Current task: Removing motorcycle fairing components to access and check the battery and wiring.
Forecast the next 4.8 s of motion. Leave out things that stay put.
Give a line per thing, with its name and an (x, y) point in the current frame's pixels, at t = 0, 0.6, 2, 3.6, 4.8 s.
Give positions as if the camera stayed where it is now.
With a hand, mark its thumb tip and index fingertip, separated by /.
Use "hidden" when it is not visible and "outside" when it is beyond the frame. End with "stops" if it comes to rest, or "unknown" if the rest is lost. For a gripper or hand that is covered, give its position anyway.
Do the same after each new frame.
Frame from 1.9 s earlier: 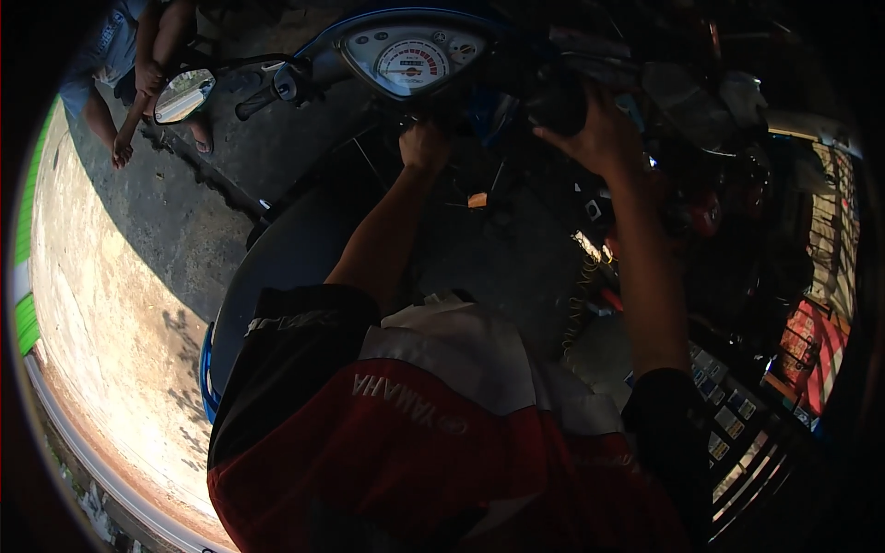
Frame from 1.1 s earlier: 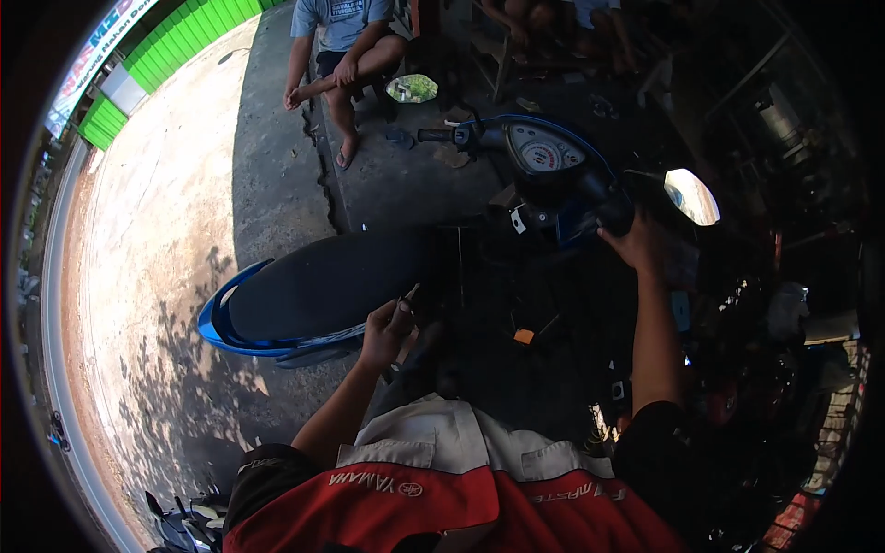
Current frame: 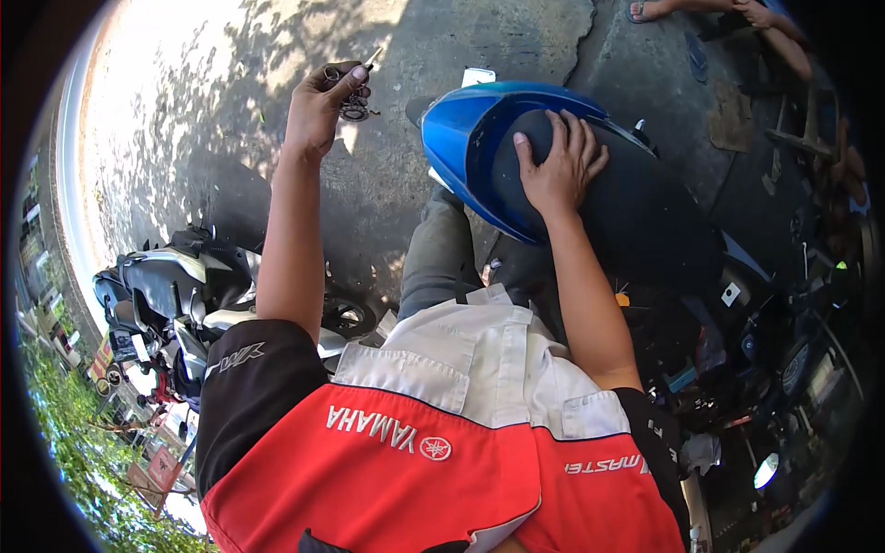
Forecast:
bunch of keys: (354, 94) (513, 91) hidden hidden hidden
black scooter seat with white underside: (615, 200) (615, 200) (615, 200) (752, 336) (760, 341)
left hand: (362, 74)/(363, 73) (526, 88)/(528, 94) (514, 113)/(512, 112) (458, 292)/(453, 266) (412, 241)/(406, 216)
right hand: (518, 146)/(552, 115) (522, 155)/(564, 133) (508, 137)/(545, 118) (793, 408)/(802, 401) (688, 263)/(674, 246)

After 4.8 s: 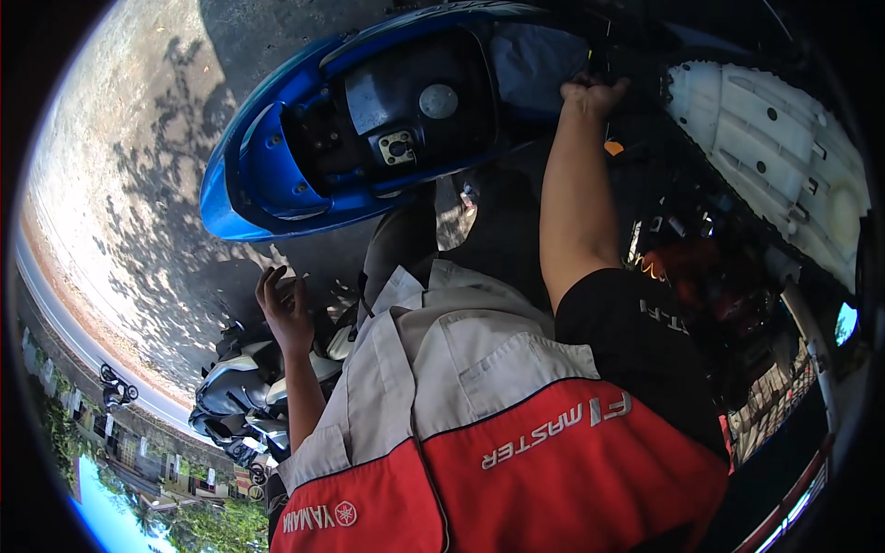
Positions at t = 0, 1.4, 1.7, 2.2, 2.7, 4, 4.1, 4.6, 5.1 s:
black plastic battery cover: (597, 62) (622, 73) (623, 79) (683, 91) (698, 91) stops
left hand: (299, 282)/(282, 266) (611, 83)/(598, 77) (613, 89)/(605, 85) (696, 172)/(683, 120) (667, 186)/(682, 155) (630, 94)/(582, 94) stops
right hand: (628, 83)/(598, 72) (618, 89)/(625, 90) (624, 95)/(635, 91) (694, 97)/(705, 99) (682, 107)/(687, 97) (679, 121)/(680, 104) stops

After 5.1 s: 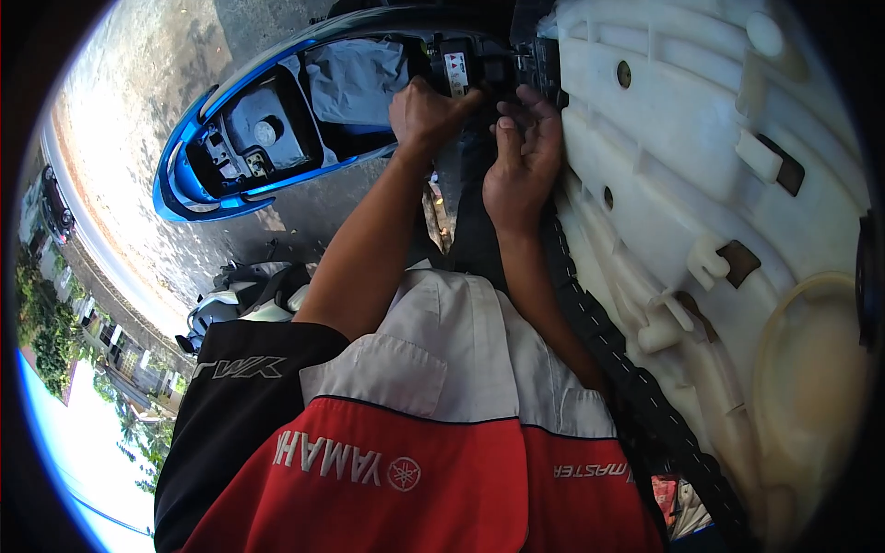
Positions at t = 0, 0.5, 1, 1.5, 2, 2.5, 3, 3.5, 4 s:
left hand: (483, 93)/(429, 98) (474, 109)/(431, 95) (453, 69)/(431, 71) (358, 155)/(351, 149) (287, 146)/(281, 153) (289, 160)/(279, 164) (280, 168)/(277, 174) (286, 155)/(280, 164) (296, 153)/(286, 154)
right hand: (504, 122)/(524, 90) (505, 119)/(528, 86) (509, 112)/(534, 86) (492, 103)/(481, 61) (495, 136)/(479, 95) (508, 143)/(502, 114) (516, 165)/(509, 130) (499, 158)/(494, 116) (437, 232)/(438, 204)

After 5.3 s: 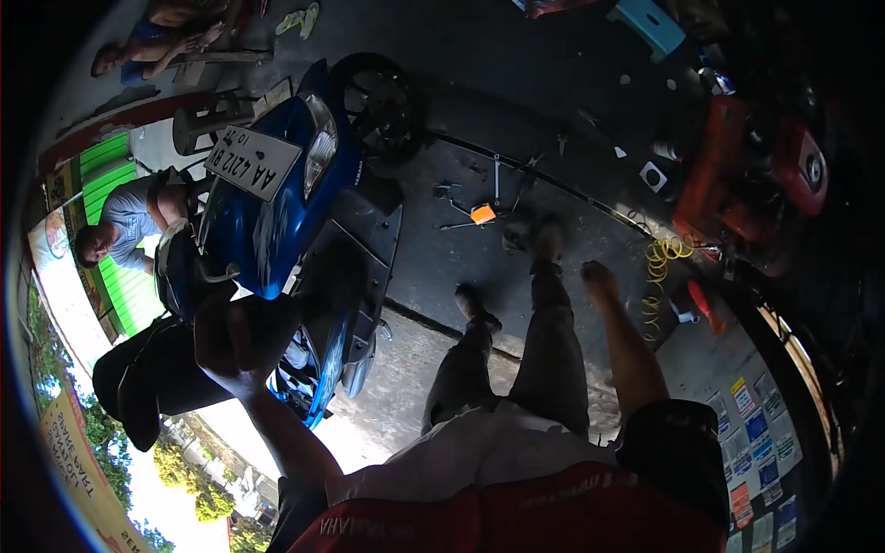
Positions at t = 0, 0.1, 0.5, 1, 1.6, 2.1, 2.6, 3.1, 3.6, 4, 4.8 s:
grey fabric pouch: (295, 349) (295, 349) (295, 349) (295, 349) (295, 349) (295, 349) (295, 349) (295, 349) (299, 342) (278, 377) (282, 408)
long screwdriver with amber handle: hidden hidden hidden (532, 2) (564, 39) (554, 91) (575, 186) (437, 262) (494, 331) (415, 333) (287, 330)
left hand: (235, 309)/(226, 293) (240, 303)/(232, 294) (216, 309)/(202, 303) (247, 366)/(238, 372) (223, 395)/(228, 407) (247, 329)/(254, 299) (400, 484)/(402, 472) (337, 424)/(332, 410) (311, 347)/(292, 333) (293, 385)/(282, 373) (301, 390)/(292, 382)
right hand: (582, 270)/(584, 269) (620, 272)/(622, 270) (649, 231)/(650, 231) (565, 55)/(567, 57) (558, 29)/(560, 29) (575, 92)/(579, 89) (599, 190)/(604, 176) (456, 256)/(465, 253) (512, 345)/(522, 337) (494, 441)/(497, 442) (300, 337)/(291, 326)

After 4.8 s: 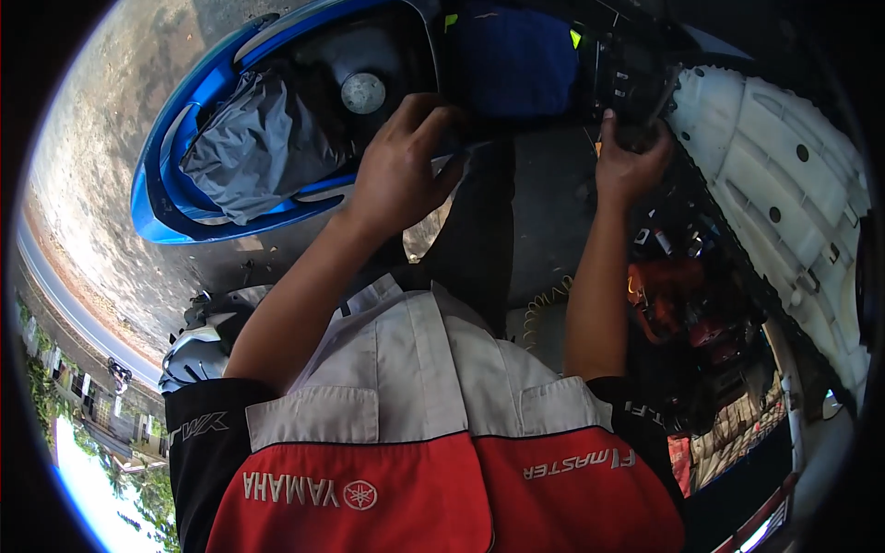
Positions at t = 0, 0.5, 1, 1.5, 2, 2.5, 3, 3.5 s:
black plastic battery cover: (633, 83) (634, 93) (638, 107) (627, 93) (708, 110) (717, 136) stops
long screwdriver with amber handle: (655, 113) (653, 117) (653, 130) (642, 125) (716, 171) (686, 170) (528, 52) (532, 44)
left hand: (451, 150)/(452, 111) (616, 84)/(606, 61) (628, 100)/(632, 88) (548, 85)/(547, 77) (486, 88)/(494, 56) (508, 128)/(507, 109) (447, 74)/(445, 59) (443, 61)/(441, 50)
right hand: (609, 112)/(655, 115) (607, 118)/(639, 121) (613, 117)/(611, 116) (577, 120)/(612, 116) (676, 137)/(705, 157) (673, 152)/(677, 140) (568, 50)/(551, 40) (568, 41)/(548, 35)

